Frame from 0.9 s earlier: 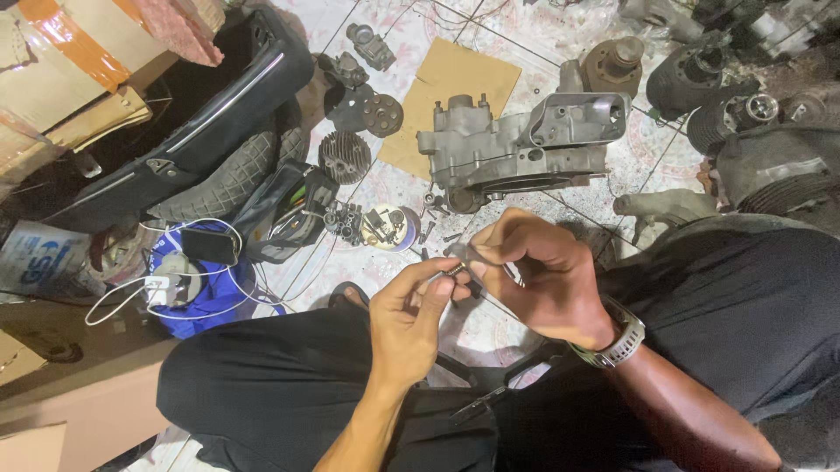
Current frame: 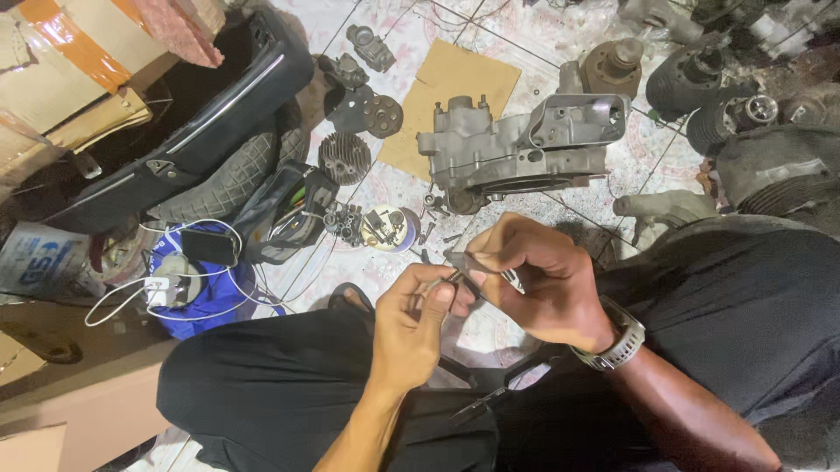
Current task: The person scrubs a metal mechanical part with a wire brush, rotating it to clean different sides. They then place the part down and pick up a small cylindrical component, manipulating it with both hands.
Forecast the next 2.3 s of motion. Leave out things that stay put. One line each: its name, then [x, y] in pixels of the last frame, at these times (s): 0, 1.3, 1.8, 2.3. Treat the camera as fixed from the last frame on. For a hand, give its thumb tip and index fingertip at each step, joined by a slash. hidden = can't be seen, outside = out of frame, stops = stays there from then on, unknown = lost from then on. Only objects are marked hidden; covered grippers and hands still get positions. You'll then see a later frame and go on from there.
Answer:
left hand: [450, 287]/[451, 278] [448, 286]/[455, 277] [444, 283]/[458, 278] [431, 289]/[445, 280]
right hand: [479, 269]/[497, 278] [475, 273]/[501, 278] [479, 266]/[501, 271] [499, 268]/[492, 255]

